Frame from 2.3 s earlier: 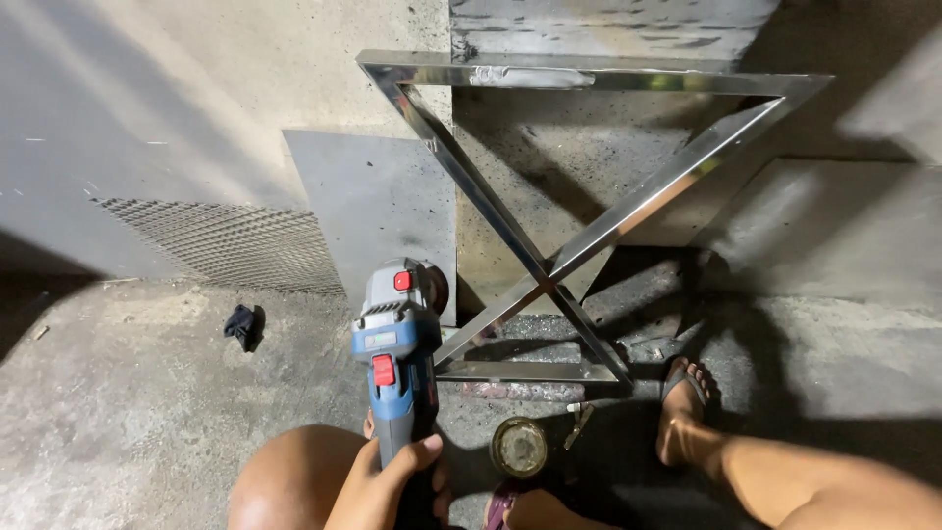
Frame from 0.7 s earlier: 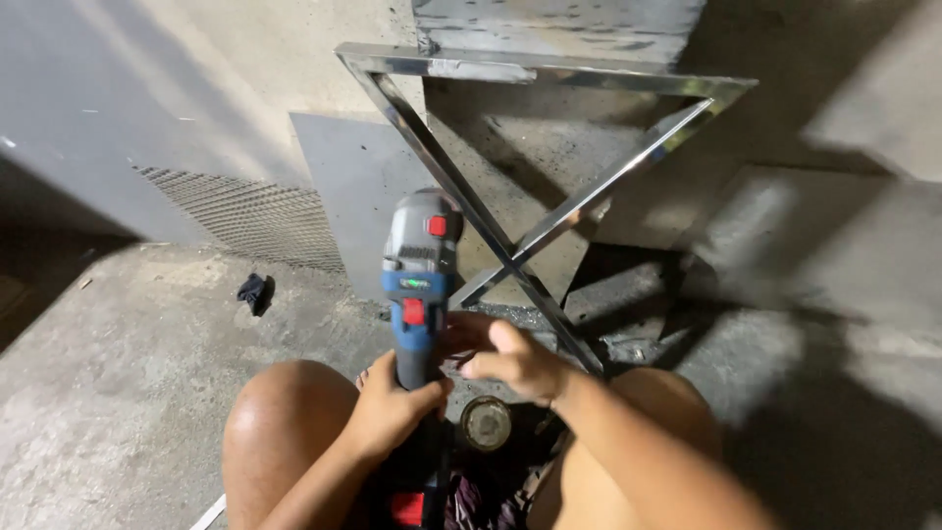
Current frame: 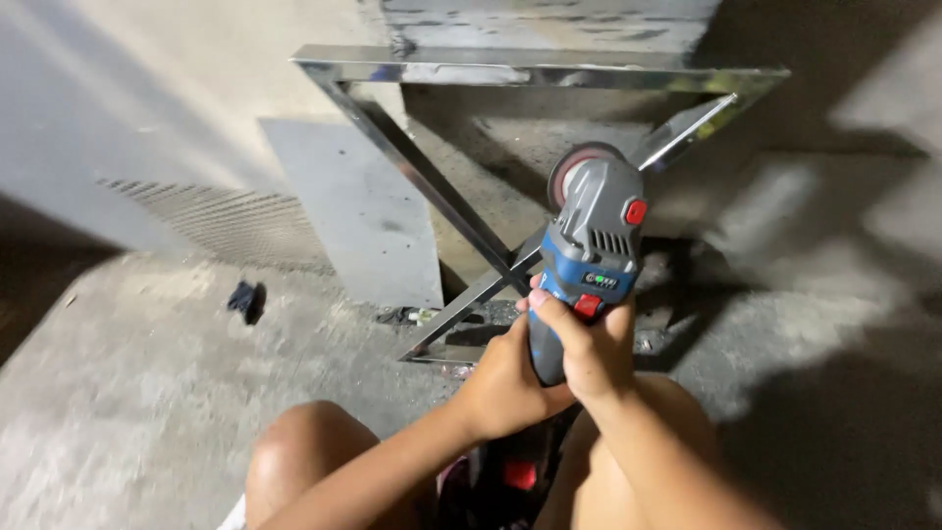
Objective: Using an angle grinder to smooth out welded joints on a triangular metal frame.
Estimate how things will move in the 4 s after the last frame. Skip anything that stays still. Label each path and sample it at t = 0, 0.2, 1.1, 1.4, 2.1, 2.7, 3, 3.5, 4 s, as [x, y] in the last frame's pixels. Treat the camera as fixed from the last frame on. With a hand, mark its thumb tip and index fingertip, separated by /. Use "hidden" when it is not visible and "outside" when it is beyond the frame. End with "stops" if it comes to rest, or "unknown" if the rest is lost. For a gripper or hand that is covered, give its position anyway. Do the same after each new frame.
blue and gray cordless angle grinder: [578, 302] [590, 288] [540, 222] [549, 228] [530, 223] [545, 241] [523, 243] [525, 247] [502, 244]
left hand: [574, 390]/[546, 326] [591, 365]/[557, 316] [560, 311]/[527, 266] [562, 315]/[527, 265] [548, 311]/[521, 262] [550, 322]/[526, 275] [548, 317]/[525, 262] [547, 318]/[525, 264] [536, 316]/[518, 268]
right hand: [542, 299]/[554, 261] [547, 283]/[562, 243] [490, 206]/[549, 146] [491, 212]/[550, 147] [483, 214]/[522, 145] [494, 227]/[535, 169] [476, 231]/[524, 155] [479, 234]/[524, 163] [457, 234]/[498, 150]

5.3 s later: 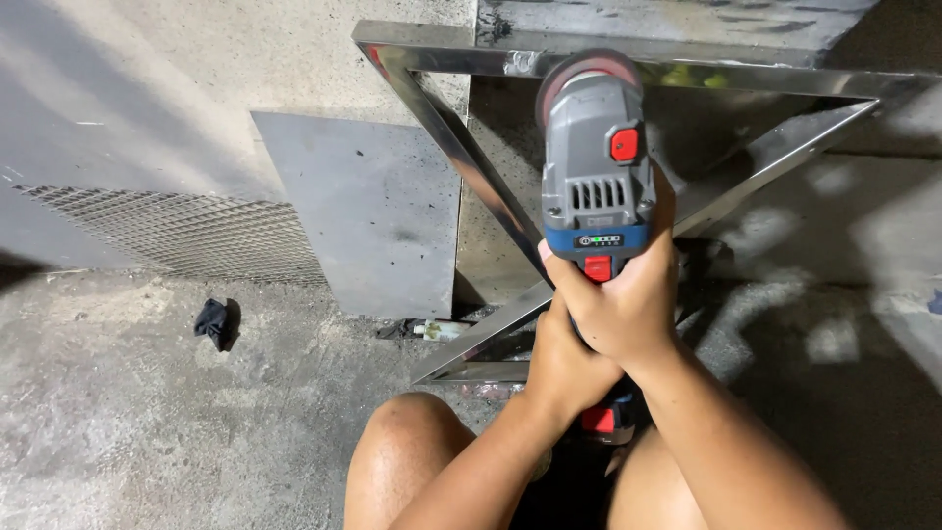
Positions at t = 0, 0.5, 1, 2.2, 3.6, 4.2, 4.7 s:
blue and gray cordless angle grinder: [596, 265] [585, 261] [575, 242] [595, 232] [660, 261] [668, 271] [661, 276]
left hand: [625, 340]/[603, 292] [621, 337]/[600, 293] [605, 321]/[580, 273] [619, 323]/[588, 266] [658, 353]/[606, 292] [659, 361]/[611, 298] [663, 358]/[616, 301]
right hand: [554, 251]/[631, 161] [543, 249]/[616, 154] [529, 230]/[590, 139] [549, 221]/[607, 133] [610, 241]/[675, 195] [619, 252]/[683, 204] [611, 253]/[687, 198]

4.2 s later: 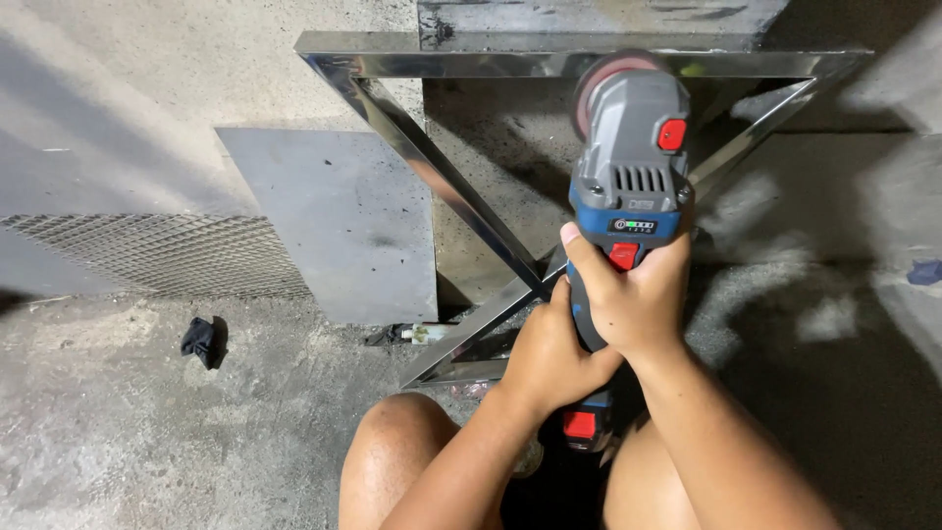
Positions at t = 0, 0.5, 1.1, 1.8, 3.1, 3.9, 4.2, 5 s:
blue and gray cordless angle grinder: [623, 252] [616, 256] [604, 265] [652, 229] [546, 224] [507, 239] [551, 243] [539, 241]
left hand: [621, 340]/[576, 283] [625, 337]/[581, 285] [623, 348]/[595, 290] [633, 325]/[593, 278] [586, 315]/[558, 269] [565, 313]/[550, 277] [581, 327]/[552, 278] [585, 322]/[558, 276]
right hand: [572, 236]/[627, 184] [564, 237]/[630, 178] [563, 253]/[634, 170] [589, 208]/[665, 153] [501, 213]/[562, 111] [464, 233]/[517, 121] [501, 233]/[562, 134] [492, 234]/[553, 129]

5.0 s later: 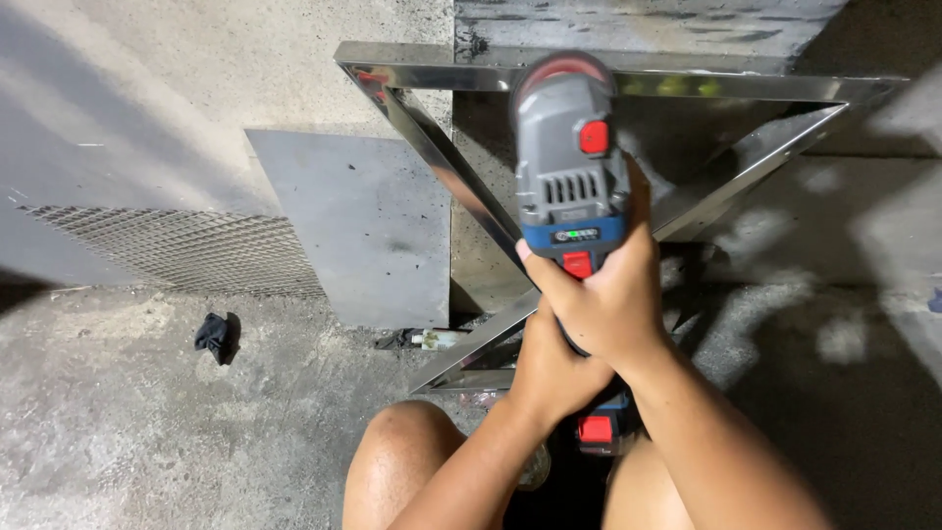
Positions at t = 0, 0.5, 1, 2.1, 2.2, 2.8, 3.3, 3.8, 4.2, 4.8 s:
blue and gray cordless angle grinder: [575, 261] [563, 264] [550, 260] [544, 264] [544, 261] [563, 256] [568, 262] [536, 249] [590, 248] [597, 262]
left hand: [616, 345]/[589, 296] [614, 347]/[589, 301] [614, 342]/[589, 298] [611, 333]/[582, 291] [610, 333]/[581, 291] [611, 329]/[580, 289] [613, 333]/[585, 295] [604, 326]/[579, 285] [599, 338]/[575, 286] [598, 341]/[574, 293]
right hand: [532, 251]/[603, 152] [520, 254]/[580, 157] [510, 254]/[567, 150] [506, 256]/[554, 156] [505, 255]/[553, 153] [522, 248]/[578, 155] [528, 250]/[588, 159] [500, 246]/[554, 143] [544, 230]/[607, 161] [553, 238]/[614, 190]

